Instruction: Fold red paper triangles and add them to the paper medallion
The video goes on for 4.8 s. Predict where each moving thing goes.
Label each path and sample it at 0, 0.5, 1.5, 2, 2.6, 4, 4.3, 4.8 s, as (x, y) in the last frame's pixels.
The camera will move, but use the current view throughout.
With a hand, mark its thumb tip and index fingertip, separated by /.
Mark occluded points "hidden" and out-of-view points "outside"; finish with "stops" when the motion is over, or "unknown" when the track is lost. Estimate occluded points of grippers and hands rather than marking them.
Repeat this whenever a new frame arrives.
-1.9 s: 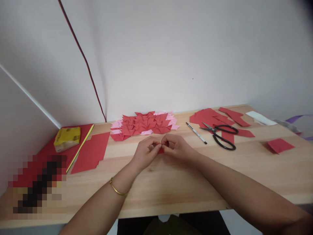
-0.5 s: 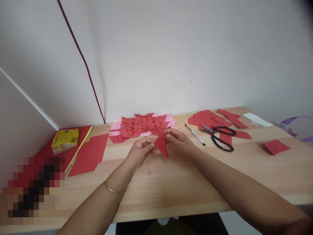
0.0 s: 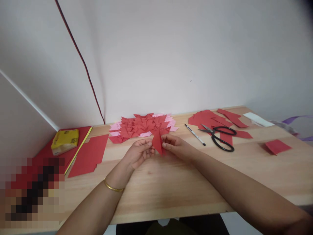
red folded paper triangle: (157, 141) (162, 149) (156, 139) (151, 142) stops
left hand: (153, 144)/(154, 144) (156, 146)/(158, 144) (157, 142)/(157, 138) (155, 142)/(154, 137) (155, 142)/(159, 138) (159, 145)/(160, 141) (158, 144)/(160, 139) (159, 145)/(160, 138)
right hand: (163, 145)/(158, 143) (164, 141)/(161, 141) (158, 146)/(159, 137) (159, 149)/(158, 148) (161, 144)/(163, 147) stops

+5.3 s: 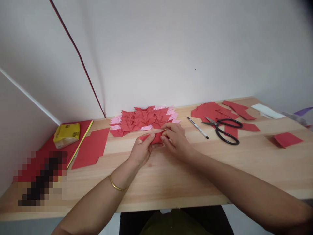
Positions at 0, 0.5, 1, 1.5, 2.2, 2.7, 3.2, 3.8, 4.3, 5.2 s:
red folded paper triangle: (156, 138) (154, 136) (160, 138) (159, 146) (160, 136) (162, 136) (161, 133) (161, 131) (158, 133) (162, 139)
left hand: (156, 134)/(160, 132) (153, 133)/(157, 133) (157, 139)/(158, 137) (160, 141)/(159, 142) (154, 135)/(151, 137) (154, 135)/(154, 138) (154, 136)/(153, 133) (153, 136)/(155, 134) (152, 136)/(155, 135) (155, 136)/(154, 138)
right hand: (164, 137)/(164, 141) (163, 138)/(162, 139) (166, 134)/(166, 138) (162, 141)/(164, 144) (162, 137)/(160, 138) (163, 136)/(162, 137) (165, 136)/(166, 133) stops

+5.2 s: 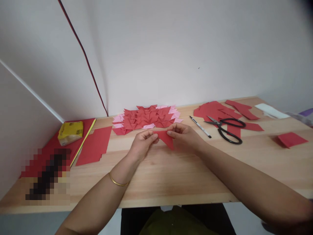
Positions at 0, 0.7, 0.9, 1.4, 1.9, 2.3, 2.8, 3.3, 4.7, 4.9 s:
red folded paper triangle: (165, 137) (164, 136) (164, 135) (161, 134) (160, 133) (157, 133) (161, 137) (157, 133) (161, 133) (162, 133)
left hand: (158, 134)/(157, 136) (161, 139)/(158, 138) (162, 138)/(159, 134) (153, 130)/(154, 134) (160, 136)/(159, 135) (160, 139)/(160, 137) (161, 141)/(164, 139) (160, 139)/(160, 134) (157, 134)/(155, 137) (156, 133)/(153, 137)
right hand: (168, 133)/(169, 133) (164, 143)/(162, 140) (166, 137)/(168, 138) (167, 133)/(165, 135) (165, 138)/(162, 135) (166, 135)/(167, 137) (166, 141)/(164, 142) (175, 135)/(174, 135) (168, 134)/(170, 136) (168, 134)/(168, 134)

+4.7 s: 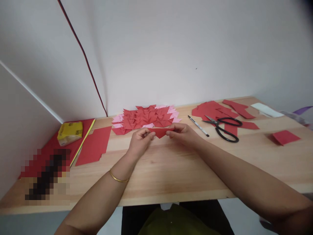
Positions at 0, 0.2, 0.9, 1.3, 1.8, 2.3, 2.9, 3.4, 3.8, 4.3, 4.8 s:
left hand: (156, 133)/(154, 136) (155, 132)/(152, 136) (154, 131)/(153, 133) (160, 136)/(159, 136) (161, 137)/(160, 135) (159, 135)/(156, 136) (163, 139)/(162, 137) (160, 136)/(158, 135) (159, 136)/(157, 136) (153, 131)/(152, 133) (160, 135)/(159, 136)
right hand: (167, 133)/(169, 135) (167, 133)/(167, 133) (163, 139)/(161, 139) (163, 138)/(162, 139) (164, 136)/(166, 137) (167, 132)/(168, 135) (163, 140)/(161, 140) (169, 129)/(170, 129) (164, 136)/(163, 135) (163, 139)/(159, 138) (163, 138)/(159, 137)

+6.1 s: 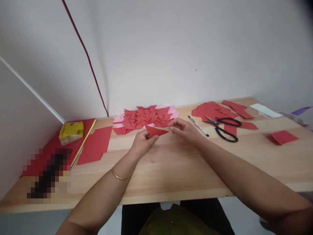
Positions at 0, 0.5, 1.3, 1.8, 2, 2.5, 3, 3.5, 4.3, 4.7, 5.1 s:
red folded paper triangle: (156, 131) (161, 132) (164, 133) (160, 133) (160, 132) (156, 130) (158, 132) (162, 133) (163, 133) (164, 137) (163, 136)
left hand: (159, 136)/(160, 133) (157, 133)/(155, 135) (159, 134)/(157, 136) (164, 139)/(164, 135) (163, 139)/(163, 134) (160, 135)/(158, 136) (162, 137)/(161, 136) (159, 134)/(157, 136) (159, 135)/(162, 135) (161, 138)/(163, 140) (158, 136)/(157, 139)
right hand: (171, 130)/(171, 129) (166, 142)/(168, 143) (170, 128)/(169, 128) (164, 138)/(163, 135) (164, 137)/(164, 134) (170, 129)/(169, 123) (166, 133)/(164, 136) (165, 136)/(163, 136) (167, 134)/(165, 129) (169, 137)/(166, 138) (173, 135)/(171, 136)

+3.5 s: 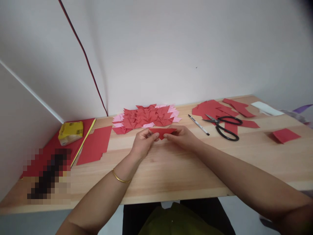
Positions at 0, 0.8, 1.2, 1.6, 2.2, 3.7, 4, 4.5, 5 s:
red folded paper triangle: (162, 133) (163, 133) (164, 137) (163, 136) (164, 140) stops
left hand: (159, 134)/(157, 135) (159, 135)/(162, 134) (161, 138)/(163, 139) (158, 135)/(157, 138) (155, 137)/(154, 141) (159, 149)/(169, 145) (158, 150)/(168, 145) (160, 149)/(168, 145) (158, 146)/(155, 146)
right hand: (165, 135)/(163, 135) (167, 134)/(165, 128) (169, 136)/(166, 137) (173, 134)/(171, 135) (174, 136)/(174, 138) (177, 131)/(176, 132) (171, 138)/(172, 137) (171, 138)/(171, 137) (169, 142)/(170, 138)

